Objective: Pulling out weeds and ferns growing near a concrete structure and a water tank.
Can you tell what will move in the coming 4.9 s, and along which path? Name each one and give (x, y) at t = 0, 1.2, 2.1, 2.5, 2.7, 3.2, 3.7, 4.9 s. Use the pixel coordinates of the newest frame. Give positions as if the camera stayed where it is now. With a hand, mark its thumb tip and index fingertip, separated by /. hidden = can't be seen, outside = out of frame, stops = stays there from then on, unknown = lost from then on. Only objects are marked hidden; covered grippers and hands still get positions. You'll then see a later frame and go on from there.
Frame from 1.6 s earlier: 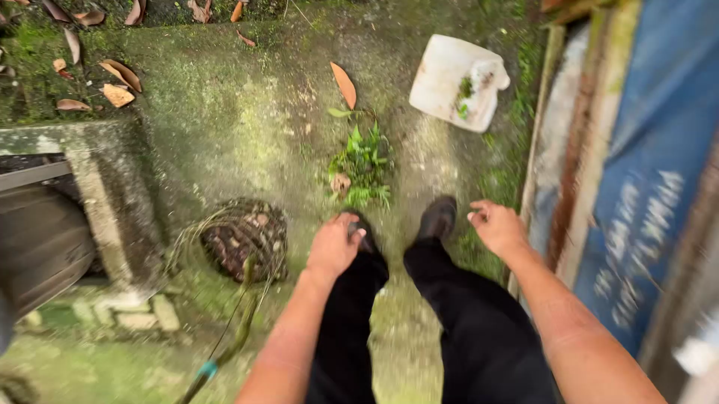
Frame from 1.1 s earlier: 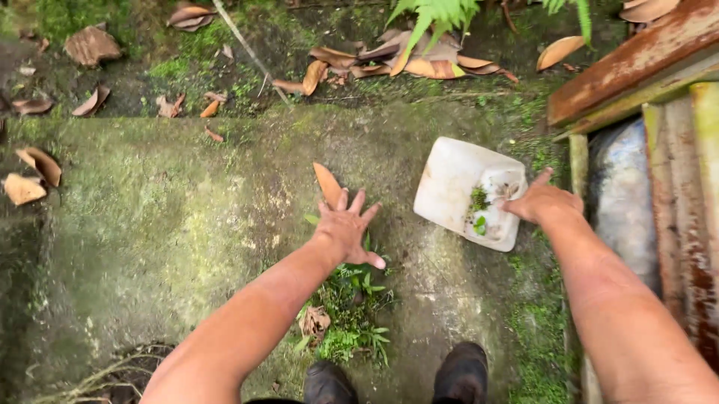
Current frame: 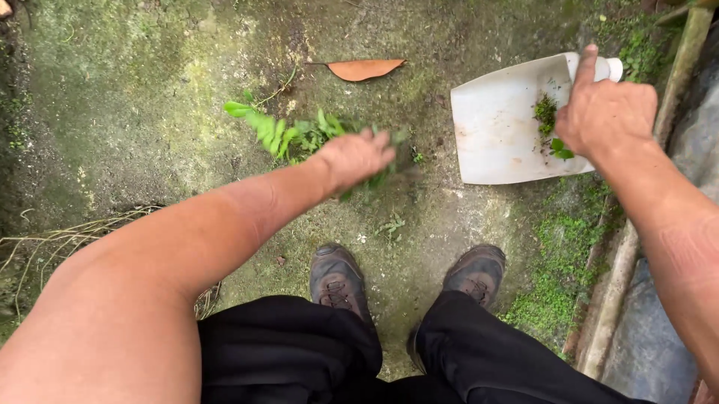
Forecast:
white plastic jug scoop: (526, 119) (385, 150) (352, 117) (221, 113) (304, 118) (413, 139) (427, 126) (309, 272)
bunch of green weeds and ferns: (315, 144) (384, 167) (352, 123) (209, 178) (204, 191) (241, 174) (171, 206) (171, 206)
crumpled brown dead leaf: (345, 233) (345, 233) (345, 233) (345, 233) (345, 233) (345, 233) (348, 241) (130, 209)
left hand: (338, 193)/(387, 149) (323, 73)/(336, 87) (198, 155)/(182, 136) (156, 160)/(154, 156) (210, 157)/(198, 140) (230, 153)/(235, 146) (323, 227)/(368, 213) (315, 229)/(346, 206)
right hand: (575, 106)/(600, 46) (442, 151)/(464, 86) (400, 105)/(418, 102) (295, 78)/(266, 9) (390, 82)/(393, 0) (471, 124)/(497, 44) (494, 102)/(516, 74) (382, 54)/(404, 23)

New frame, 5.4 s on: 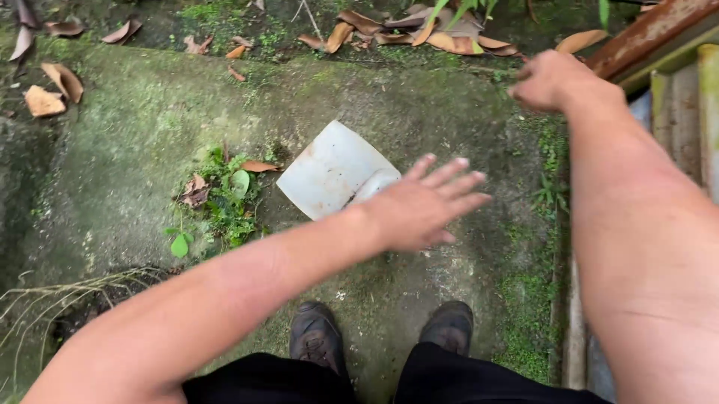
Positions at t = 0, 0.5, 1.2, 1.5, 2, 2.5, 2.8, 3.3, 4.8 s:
white plastic jug scoop: (337, 174) (343, 193) (280, 195) stops
left hand: (449, 242)/(489, 193) (382, 224)/(402, 201) (325, 178)/(316, 161) (376, 78)/(382, 40) (532, 31)/(515, 16) (575, 47)/(557, 40) (571, 27)/(565, 32) (599, 61)/(580, 55) (614, 68)/(601, 67)
right hand: (518, 96)/(521, 76) (509, 113)/(515, 100) (485, 94)/(480, 86) (470, 97)/(467, 94) (558, 99)/(559, 96) (587, 150)/(580, 145) (595, 203)/(582, 195) (535, 304)/(530, 282) (581, 283)/(575, 263)

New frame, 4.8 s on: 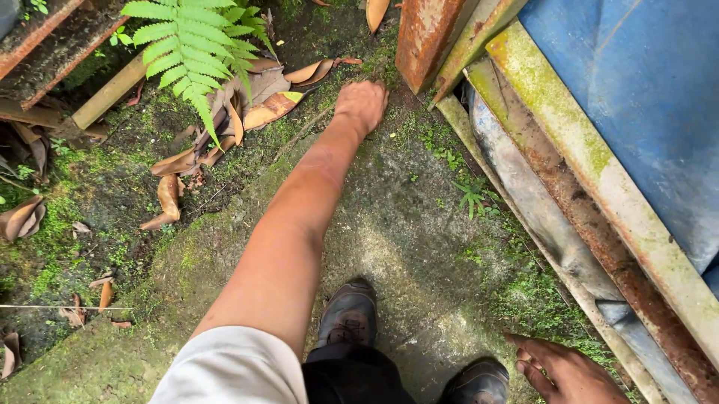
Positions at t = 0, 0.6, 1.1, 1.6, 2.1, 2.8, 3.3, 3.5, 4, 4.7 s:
white plastic jug scoop: outside outside outside outside outside (239, 323) (393, 230) (404, 225) (404, 225) (364, 217)
left hand: (386, 92)/(377, 94) (278, 206)/(266, 208) outside outside outside outside/(258, 367) (377, 250)/(385, 237) (421, 145)/(425, 124) (428, 114)/(437, 104) (358, 298)/(358, 254)
right hand: (523, 369)/(504, 333) (446, 333)/(433, 308) (366, 357)/(347, 330) outside/(339, 379) (366, 401)/(352, 372) (425, 372)/(405, 340) (505, 337)/(495, 310) (521, 346)/(503, 312) (510, 331)/(496, 302) (451, 155)/(449, 145)

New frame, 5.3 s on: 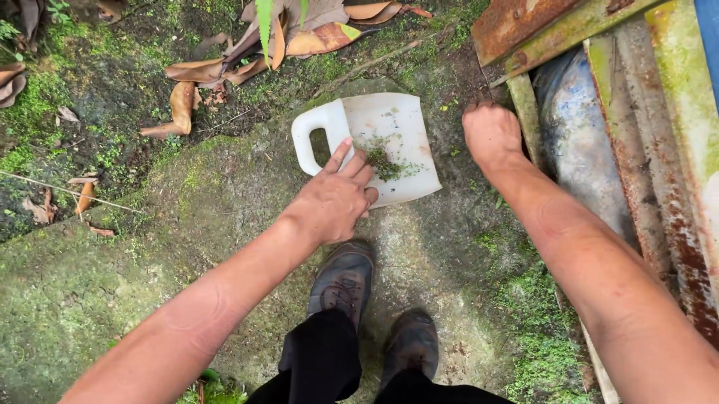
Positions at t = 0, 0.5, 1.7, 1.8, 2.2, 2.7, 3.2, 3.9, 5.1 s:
white plastic jug scoop: (368, 149) (365, 158) (348, 162) (350, 162) (347, 154) (351, 149) (356, 149) (353, 151) (350, 144)
small green weed sprigs: (506, 183) (506, 183) (506, 183) (506, 183) (506, 183) (506, 183) (506, 183) (488, 148) (360, 174)
left hand: (361, 215)/(367, 192) (357, 222)/(358, 201) (350, 227)/(348, 215) (344, 229)/(346, 213) (345, 226)/(348, 210) (356, 219)/(353, 211) (362, 218)/(358, 208) stops
right hand: (477, 117)/(478, 114) (434, 81)/(433, 86) (429, 116)/(431, 95) (436, 114)/(428, 100) (409, 146)/(396, 143) (489, 120)/(492, 91) (466, 160)/(459, 150) (482, 146)/(481, 147) (439, 166)/(429, 165)

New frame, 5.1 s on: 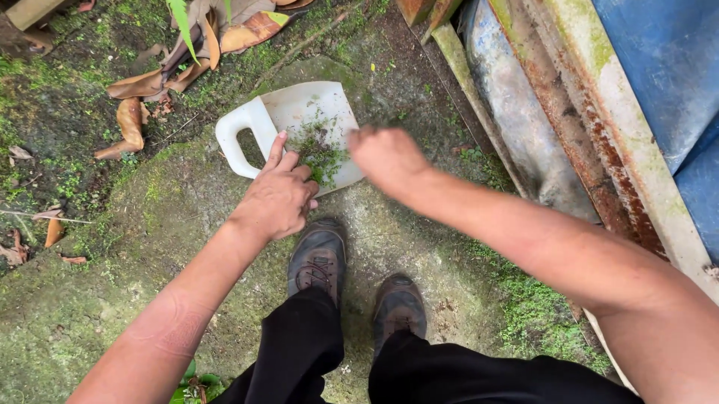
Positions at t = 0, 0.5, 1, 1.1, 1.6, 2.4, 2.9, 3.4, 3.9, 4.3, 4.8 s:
white plastic jug scoop: (292, 137) (298, 138) (303, 140) (306, 132) (354, 155) (361, 148) (361, 154) (358, 154) (369, 143) (389, 163) (396, 161)
small green weed sprigs: (321, 164) (321, 162) (325, 161) (327, 158) (368, 181) (374, 171) (375, 177) (372, 177) (380, 171) (399, 187) (405, 187)
left hand: (313, 202)/(310, 197) (313, 202)/(308, 198) (319, 203)/(315, 197) (317, 202)/(314, 194) (324, 214)/(337, 204) (332, 216)/(348, 204) (340, 217)/(350, 208) (336, 216)/(346, 209) (335, 213)/(353, 201) (354, 213)/(363, 213) (360, 220)/(373, 214)
right hand: (384, 139)/(375, 141) (438, 153)/(434, 154) (396, 117)/(381, 124) (375, 146)/(368, 107) (432, 198)/(459, 199) (463, 147)/(466, 122) (453, 157)/(454, 162) (448, 137)/(448, 139) (451, 226)/(447, 224) (478, 193)/(472, 192) (478, 219)/(487, 245)

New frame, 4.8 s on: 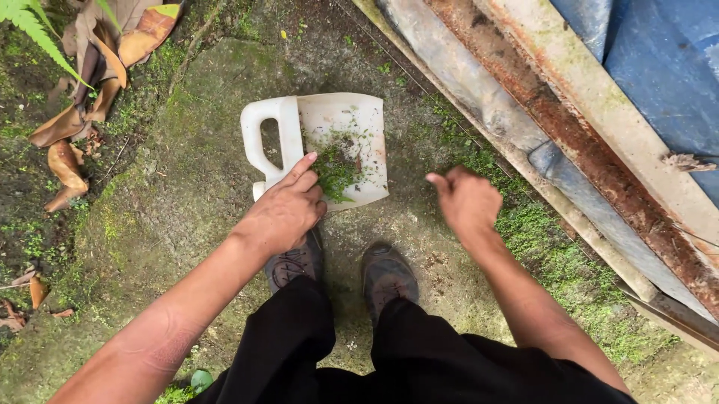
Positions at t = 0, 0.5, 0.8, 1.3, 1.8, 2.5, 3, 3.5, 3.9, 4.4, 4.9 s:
small green weed sprigs: (336, 173) (338, 170) (339, 171) (341, 172) (341, 170) (342, 170) (339, 166) (343, 167) (342, 166) (343, 165) (352, 165)
left hand: (303, 222)/(316, 210) (304, 225)/(319, 209) (308, 224)/(321, 209) (309, 223)/(321, 211) (306, 226)/(321, 211) (310, 222)/(324, 211) (308, 220)/(321, 211) (310, 218)/(323, 210) (308, 216)/(324, 207) (309, 217)/(326, 205) (317, 213)/(327, 208)
right hand: (431, 174)/(451, 195) (456, 156)/(465, 169) (433, 149)/(452, 184) (452, 125)/(446, 149) (407, 142)/(435, 174) (417, 149)/(420, 170) (370, 175)/(385, 191) (481, 149)/(479, 176) (415, 175)/(434, 206) (453, 159)/(449, 180) (420, 144)/(421, 171)

